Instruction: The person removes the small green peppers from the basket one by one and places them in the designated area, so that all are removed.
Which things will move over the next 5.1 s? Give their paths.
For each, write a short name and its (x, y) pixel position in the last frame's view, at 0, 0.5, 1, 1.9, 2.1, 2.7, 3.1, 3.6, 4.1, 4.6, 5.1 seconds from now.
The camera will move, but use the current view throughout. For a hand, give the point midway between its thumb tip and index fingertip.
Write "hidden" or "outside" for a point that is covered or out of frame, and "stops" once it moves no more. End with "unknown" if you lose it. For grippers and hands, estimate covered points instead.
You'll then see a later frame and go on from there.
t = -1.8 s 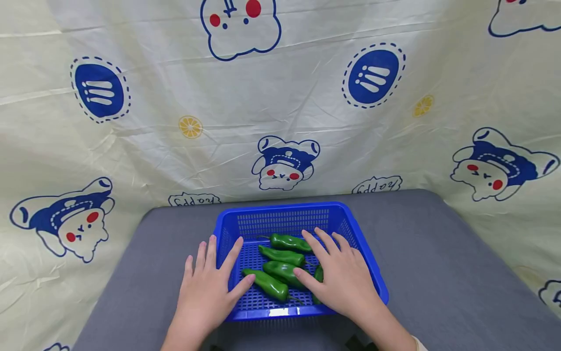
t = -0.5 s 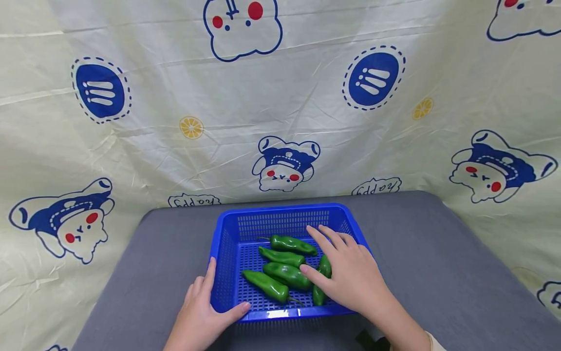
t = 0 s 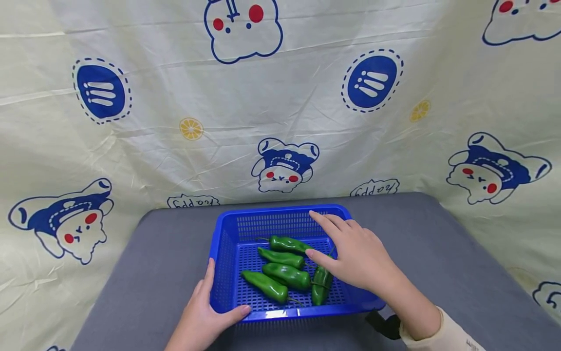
green pepper: (322, 283) (322, 283) (322, 283) (318, 281) (318, 280) (318, 277) (320, 269) (322, 250) (331, 247) (340, 242) (367, 239)
right hand: (317, 231) (314, 234) (326, 258) (321, 265) (322, 266) (318, 270) (315, 264) (317, 244) (326, 239) (336, 234) (363, 228)

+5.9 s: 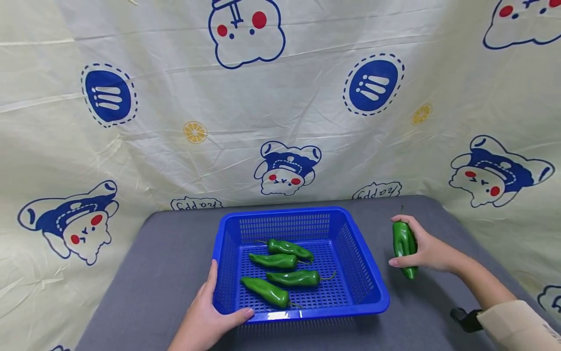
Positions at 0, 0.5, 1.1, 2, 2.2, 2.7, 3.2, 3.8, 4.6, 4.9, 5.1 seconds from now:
green pepper: (405, 249) (404, 263) (404, 269) (403, 264) stops
right hand: (400, 236) (399, 254) (403, 251) (355, 211) (333, 210) (295, 222) (273, 247) (267, 279) (264, 299) stops

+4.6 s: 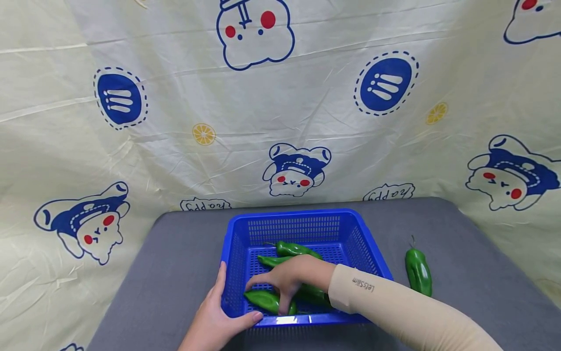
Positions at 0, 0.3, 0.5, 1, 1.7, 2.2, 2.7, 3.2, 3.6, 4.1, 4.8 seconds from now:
green pepper: (271, 301) (270, 300) (269, 299) (270, 298) (274, 285) (285, 255) (324, 239) (357, 240) (386, 241) (403, 246) (398, 271)
right hand: (272, 302) (273, 302) (272, 302) (271, 300) (273, 283) (281, 252) (318, 231) (353, 230) (382, 229) (398, 235) (390, 251)

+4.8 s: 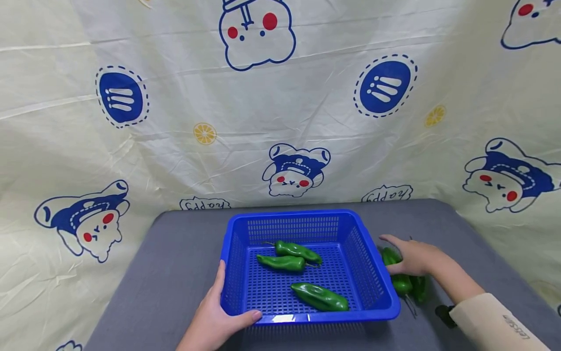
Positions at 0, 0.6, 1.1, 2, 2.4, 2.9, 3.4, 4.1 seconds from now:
green pepper: (282, 263) (282, 263) (282, 263) (282, 263) (281, 262) (283, 271) (283, 273) (301, 237)
right hand: (388, 252) (355, 211) (301, 232) (285, 259) (283, 265) (283, 274) (280, 276) (298, 234)

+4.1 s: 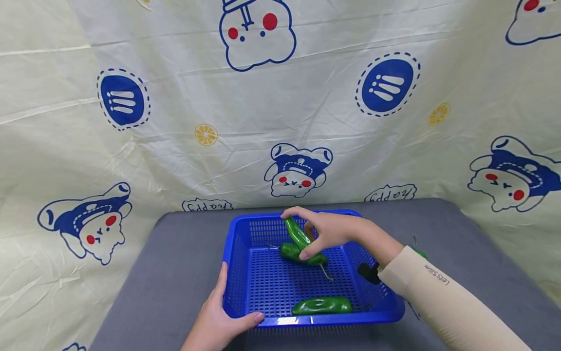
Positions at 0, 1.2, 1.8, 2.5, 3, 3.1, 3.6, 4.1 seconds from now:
green pepper: (302, 241) (433, 264) (413, 274) stops
right hand: (300, 235) (440, 248) (431, 245) (329, 220) (305, 236) (303, 238) (301, 252) (298, 249)

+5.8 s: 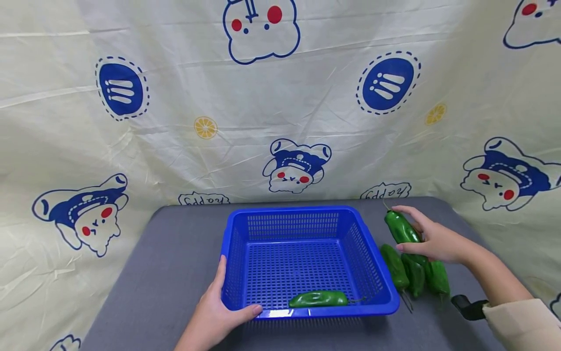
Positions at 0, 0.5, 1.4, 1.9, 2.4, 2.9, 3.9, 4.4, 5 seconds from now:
green pepper: (404, 234) (420, 254) (412, 266) stops
green pepper: (319, 299) (319, 299) (319, 299) (319, 299) (319, 299) (319, 299) (316, 295) (314, 285) (332, 237)
right hand: (401, 224) (414, 242) (393, 226) (344, 235) (320, 268) (317, 289) (317, 294) (316, 283) (334, 234)

